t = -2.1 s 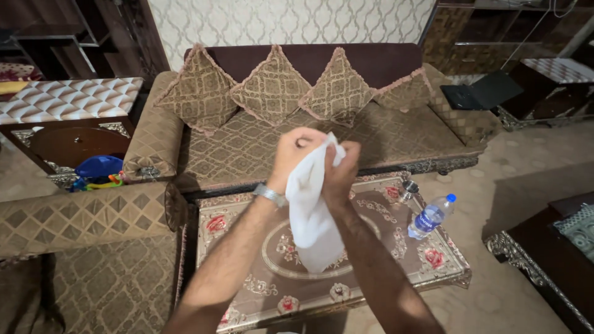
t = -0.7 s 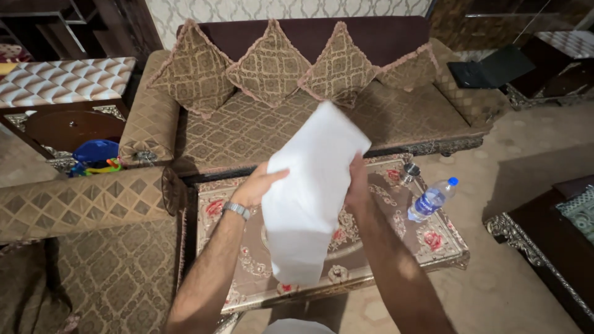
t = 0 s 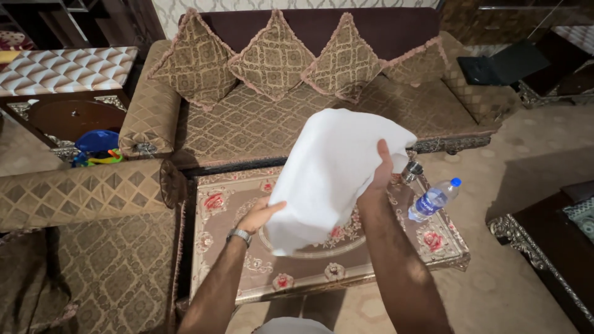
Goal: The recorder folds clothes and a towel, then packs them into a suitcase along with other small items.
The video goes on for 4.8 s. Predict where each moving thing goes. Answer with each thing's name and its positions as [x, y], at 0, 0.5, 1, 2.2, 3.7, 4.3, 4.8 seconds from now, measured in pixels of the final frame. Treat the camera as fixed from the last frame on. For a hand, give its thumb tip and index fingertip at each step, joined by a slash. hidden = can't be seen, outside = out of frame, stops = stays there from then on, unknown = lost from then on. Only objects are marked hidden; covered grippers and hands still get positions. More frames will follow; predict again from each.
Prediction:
white towel: [329, 176] [334, 182] [364, 148] [319, 223] [404, 176] [397, 176] [397, 177]
left hand: [285, 204]/[289, 200] [260, 236]/[260, 233] [359, 195]/[322, 171] [247, 220]/[251, 215] [317, 209]/[326, 202] [334, 205]/[340, 200] [348, 211]/[348, 211]
right hand: [382, 142]/[358, 130] [413, 137]/[387, 120] [384, 121]/[367, 107] [389, 193]/[402, 189] [335, 219]/[338, 211] [336, 227]/[342, 215] [358, 222]/[362, 220]

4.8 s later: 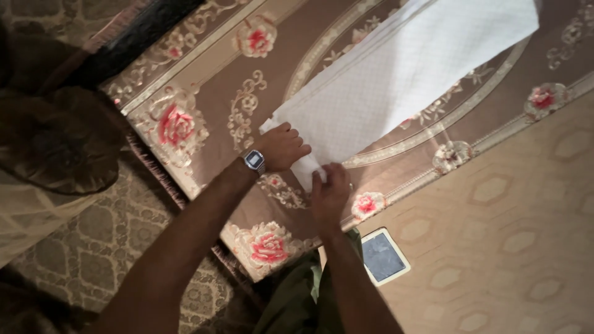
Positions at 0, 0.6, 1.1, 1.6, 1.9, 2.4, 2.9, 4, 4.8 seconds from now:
white towel: [394, 79] [394, 86] [385, 86] [368, 88] [367, 91] [367, 75] [362, 80] [351, 159] outside
left hand: [299, 154]/[299, 153] [312, 154]/[321, 145] [323, 148]/[324, 144] [323, 137]/[334, 130] [323, 139]/[341, 123] [350, 114]/[361, 101] [361, 114]/[367, 103] [350, 198]/[360, 192] outside
right hand: [315, 175]/[323, 167] [334, 167]/[342, 162] [326, 174]/[335, 159] [322, 174]/[334, 154] [353, 147]/[370, 138] [357, 131]/[369, 115] [364, 131]/[377, 112] [340, 205]/[376, 185] outside

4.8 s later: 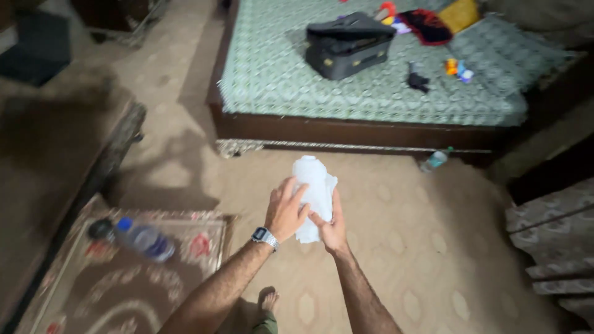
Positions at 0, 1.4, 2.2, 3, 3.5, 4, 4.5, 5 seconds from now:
white towel: [313, 197] [374, 48] [374, 39] [345, 59] hidden hidden hidden hidden
dark gray suitcase: [350, 45] [350, 45] [344, 50] [334, 53] [323, 65] [299, 77] [283, 82] [278, 82]
left hand: [308, 207]/[309, 189] [370, 44]/[368, 38] [370, 28]/[366, 30] [353, 27]/[354, 28] [346, 55]/[344, 55] [329, 78]/[326, 79] [318, 81]/[316, 85] [316, 80]/[309, 83]
right hand: [310, 213]/[328, 186] [376, 52]/[380, 41] [373, 38]/[376, 31] [345, 53]/[346, 49] [372, 48]/[373, 49] [381, 38]/[379, 35] [353, 35]/[347, 31] [358, 42]/[355, 45]

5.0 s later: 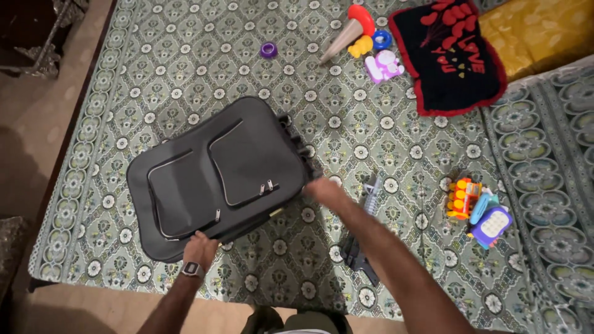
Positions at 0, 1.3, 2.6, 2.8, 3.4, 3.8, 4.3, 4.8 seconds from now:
dark gray suitcase: [219, 179] [305, 179] [353, 174] [358, 174] [378, 196] [383, 200] [375, 194] [340, 165]
left hand: [215, 242]/[206, 242] [248, 235]/[256, 228] [296, 201]/[299, 199] [291, 187]/[297, 182] [329, 166]/[340, 159] [332, 174]/[335, 174] [310, 219]/[312, 218] [305, 240]/[306, 239]
right hand: [308, 194]/[307, 193] [267, 253]/[270, 254] [321, 234]/[326, 235] [309, 217]/[313, 207] [313, 215]/[332, 182] [323, 230]/[336, 198] [343, 228]/[355, 218] [349, 259]/[359, 252]

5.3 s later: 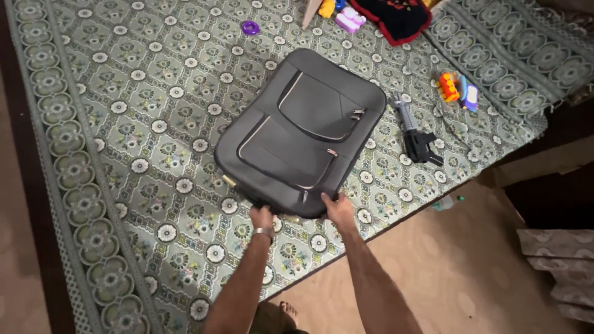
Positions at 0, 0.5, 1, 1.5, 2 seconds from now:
dark gray suitcase: [300, 135] [320, 128] [326, 99] [341, 87] [326, 106]
left hand: [269, 200]/[271, 201] [259, 168]/[250, 168] [337, 53]/[330, 35] [377, 5]/[362, 0] [352, 145]/[339, 71]
right hand: [324, 193]/[330, 198] [327, 178]/[325, 184] [412, 110]/[403, 127] [444, 57]/[441, 45] [363, 115]/[341, 45]

